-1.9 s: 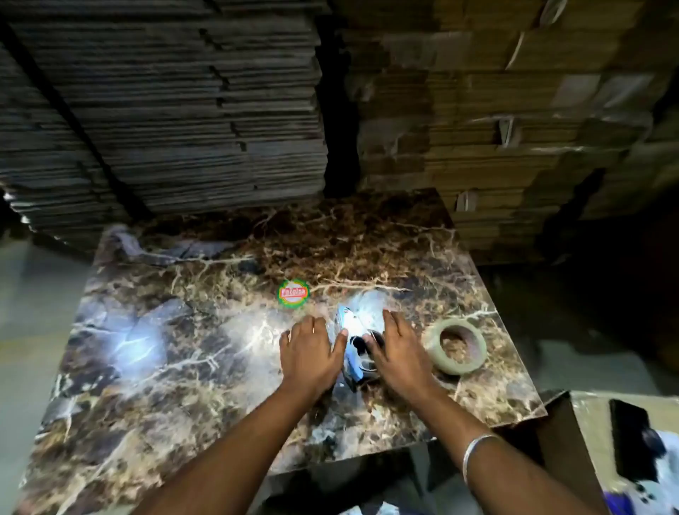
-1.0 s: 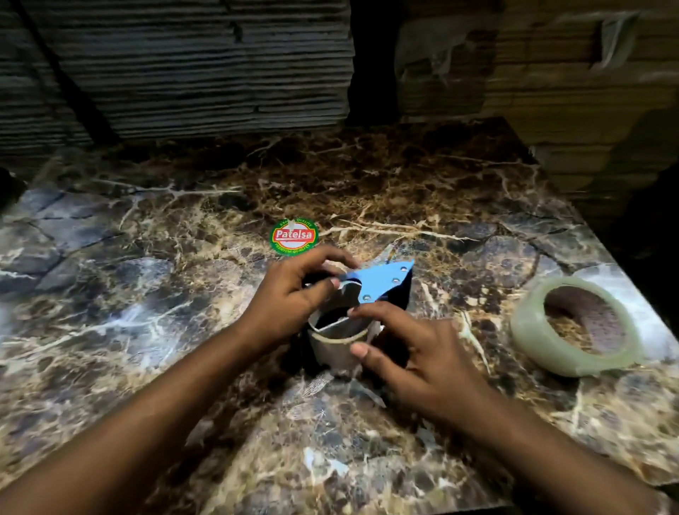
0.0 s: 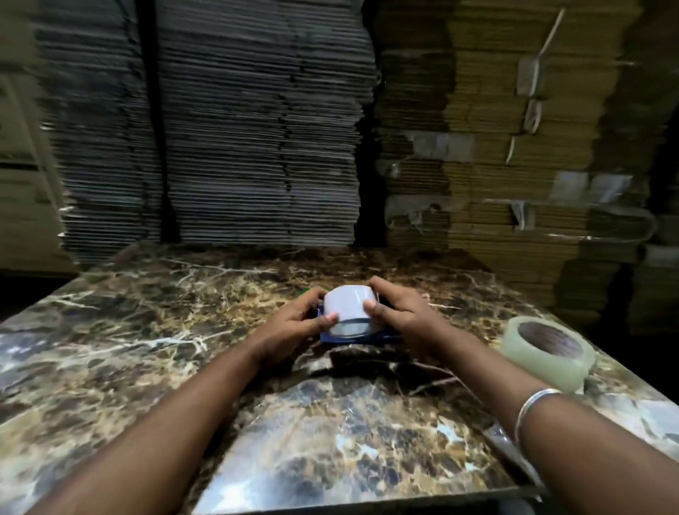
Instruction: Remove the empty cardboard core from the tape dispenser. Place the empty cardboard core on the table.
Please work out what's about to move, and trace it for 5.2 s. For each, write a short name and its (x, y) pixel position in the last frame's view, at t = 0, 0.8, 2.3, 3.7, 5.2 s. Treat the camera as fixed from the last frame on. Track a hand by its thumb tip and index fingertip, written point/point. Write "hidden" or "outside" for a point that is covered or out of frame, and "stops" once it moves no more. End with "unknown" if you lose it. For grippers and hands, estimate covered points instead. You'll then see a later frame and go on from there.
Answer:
blue tape dispenser: (352, 329) (325, 325) (346, 318) (346, 328) (342, 324)
empty cardboard tape core: (350, 307) (327, 300) (356, 287) (349, 289) (383, 284)
left hand: (340, 320)/(338, 308) (313, 317)/(321, 296) (323, 344)/(316, 289) (327, 289)/(347, 288) (334, 278)/(330, 279)
right hand: (361, 303)/(372, 310) (327, 309)/(328, 273) (378, 282)/(381, 290) (349, 301)/(349, 268) (378, 290)/(387, 274)

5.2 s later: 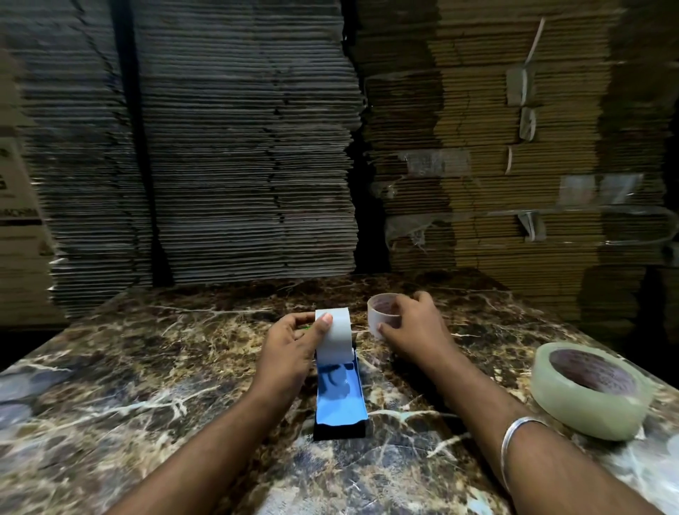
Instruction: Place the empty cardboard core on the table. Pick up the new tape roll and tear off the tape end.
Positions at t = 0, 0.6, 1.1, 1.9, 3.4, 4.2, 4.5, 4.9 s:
blue tape dispenser: (337, 372) (338, 376) (339, 362) (329, 356) stops
clear packing tape roll: (591, 389) (591, 389) (591, 389) (591, 389) (591, 389) (581, 373) (500, 343) (456, 349)
left hand: (326, 316)/(323, 317) (336, 350)/(324, 336) (342, 404)/(327, 351) (297, 390)/(305, 346) (435, 339)/(442, 321) (441, 351)/(452, 349) (456, 355)/(472, 365) (451, 347)/(461, 340)
right hand: (380, 323)/(390, 304) (351, 337)/(341, 324) (360, 341)/(350, 330) (362, 381)/(353, 327) (478, 281)/(475, 289) (541, 384)/(554, 372) (489, 356)/(504, 326) (454, 354)/(460, 349)

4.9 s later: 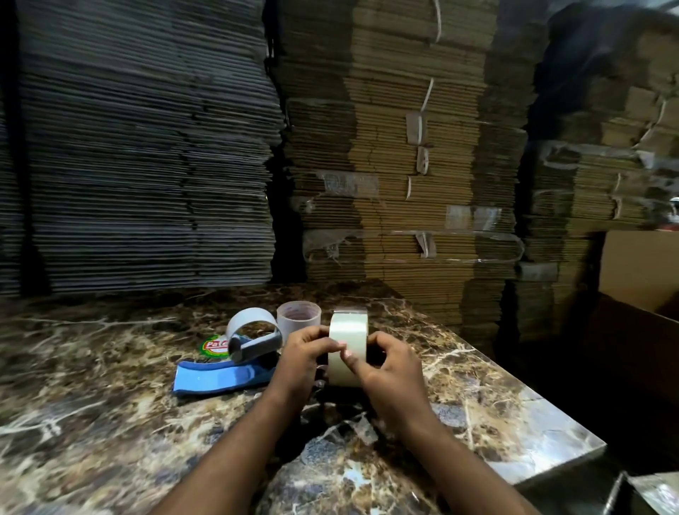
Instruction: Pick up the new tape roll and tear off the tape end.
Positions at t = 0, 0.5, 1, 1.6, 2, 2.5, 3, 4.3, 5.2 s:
clear packing tape roll: (348, 347) (352, 353) (352, 352) (353, 351) (355, 354) (353, 357) (348, 367) (353, 386) (355, 389)
left hand: (342, 345)/(350, 338) (347, 345)/(354, 337) (349, 345)/(354, 338) (362, 358)/(351, 343) (365, 356)/(346, 348) (365, 348)/(334, 306) (358, 340)/(337, 311) (375, 357)/(370, 306) (376, 358)/(376, 310)
right hand: (343, 350)/(349, 346) (363, 297)/(362, 322) (354, 305)/(362, 318) (354, 308)/(358, 311) (354, 307)/(357, 309) (355, 301)/(355, 302) (353, 294)/(353, 296) (364, 303)/(369, 305) (367, 300)/(366, 296)

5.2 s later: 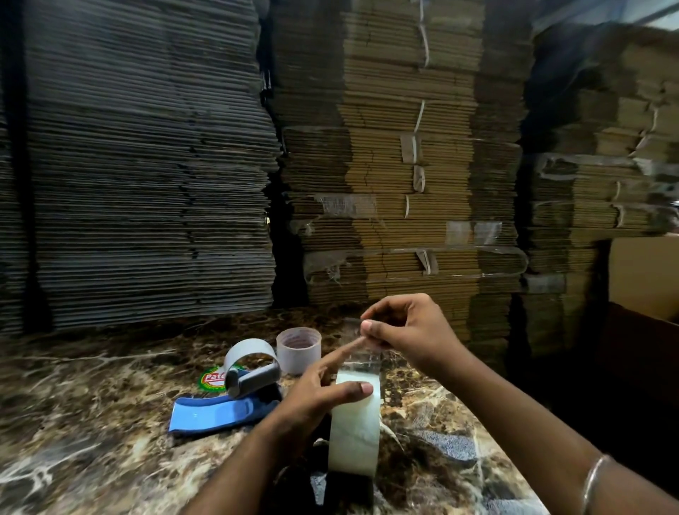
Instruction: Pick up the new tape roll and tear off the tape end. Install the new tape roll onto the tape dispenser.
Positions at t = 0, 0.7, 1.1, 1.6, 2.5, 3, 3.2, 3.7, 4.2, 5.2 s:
blue tape dispenser: (231, 396) (231, 396) (231, 396) (231, 396) (245, 405) (236, 405) (231, 406) (202, 418) (193, 411) (193, 441)
clear packing tape roll: (355, 423) (353, 421) (354, 420) (361, 419) (361, 416) (349, 409) (310, 405) (240, 388) (216, 394) (234, 382)
left hand: (375, 391)/(374, 338) (372, 390)/(370, 335) (371, 387)/(374, 350) (327, 349)/(325, 330) (278, 354)/(270, 361) (232, 341)/(246, 352) (220, 344)/(241, 352) (204, 355)/(236, 354) (198, 356)/(230, 359) (208, 359)/(240, 371)
right hand: (364, 327)/(363, 324) (361, 409)/(357, 351) (352, 432)/(354, 352) (360, 429)/(358, 353) (366, 437)/(359, 355) (344, 441)/(355, 351) (291, 437)/(332, 340) (189, 413)/(294, 328) (160, 425)/(282, 334) (171, 411)/(305, 330)

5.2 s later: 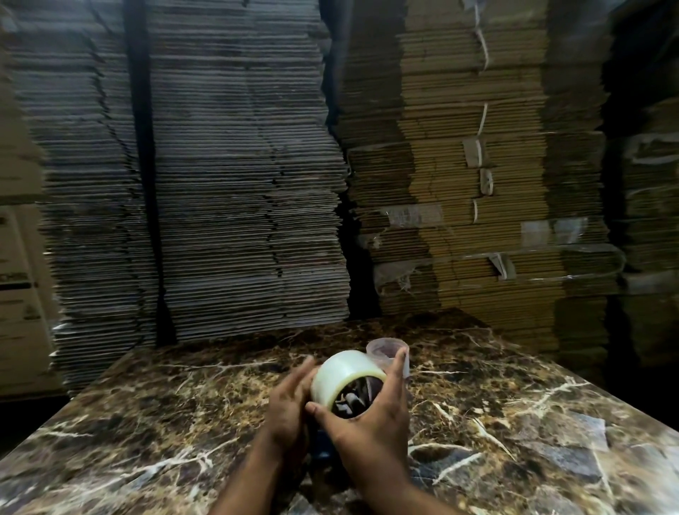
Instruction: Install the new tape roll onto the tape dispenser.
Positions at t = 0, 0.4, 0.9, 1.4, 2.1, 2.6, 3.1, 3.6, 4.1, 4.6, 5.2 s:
blue tape dispenser: (325, 437) (343, 429) (356, 428) (350, 433) (342, 439) stops
clear packing tape roll: (349, 388) (345, 391) (349, 391) (343, 393) (334, 399) stops
left hand: (323, 367)/(349, 377) (326, 368)/(343, 375) (326, 372)/(341, 371) (317, 371)/(338, 371) (305, 370)/(328, 379) (309, 363)/(330, 373) (317, 360)/(336, 371) (307, 370)/(320, 377) (303, 381)/(315, 371) (298, 369)/(311, 383) (313, 371)/(323, 388)
right hand: (305, 410)/(407, 340) (366, 349)/(400, 318) (368, 355)/(370, 360) (366, 359)/(361, 361) (367, 382)/(364, 384) (381, 367)/(373, 364) (375, 374)/(377, 374) (374, 373)/(375, 374) (373, 371)/(375, 372) (381, 383)/(378, 380) (387, 400)/(387, 406)

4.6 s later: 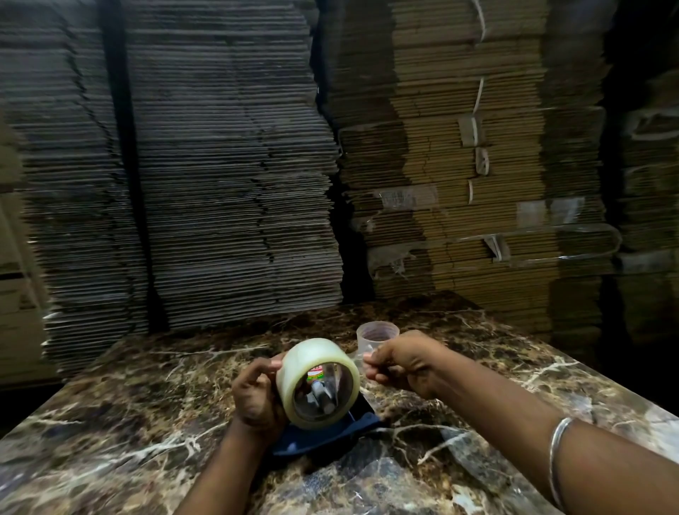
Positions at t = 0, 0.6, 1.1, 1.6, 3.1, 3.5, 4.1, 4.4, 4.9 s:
blue tape dispenser: (324, 424) (322, 422) (320, 419) (318, 419) (322, 407) (324, 407) (329, 392) (309, 394) (309, 403)
clear packing tape roll: (317, 383) (315, 384) (306, 383) (303, 381) hidden (308, 372) (303, 359) (286, 361) (290, 369)
left hand: (284, 354)/(295, 368) (298, 356)/(306, 373) (280, 360)/(287, 365) (284, 344)/(310, 366) unknown
right hand: (368, 366)/(366, 364) (375, 383)/(375, 389) (365, 385)/(364, 393) (373, 392)/(368, 391) (367, 360)/(344, 362) (368, 358)/(340, 361) (365, 357)/(348, 356) (362, 369)/(366, 378) (373, 389)/(379, 394)

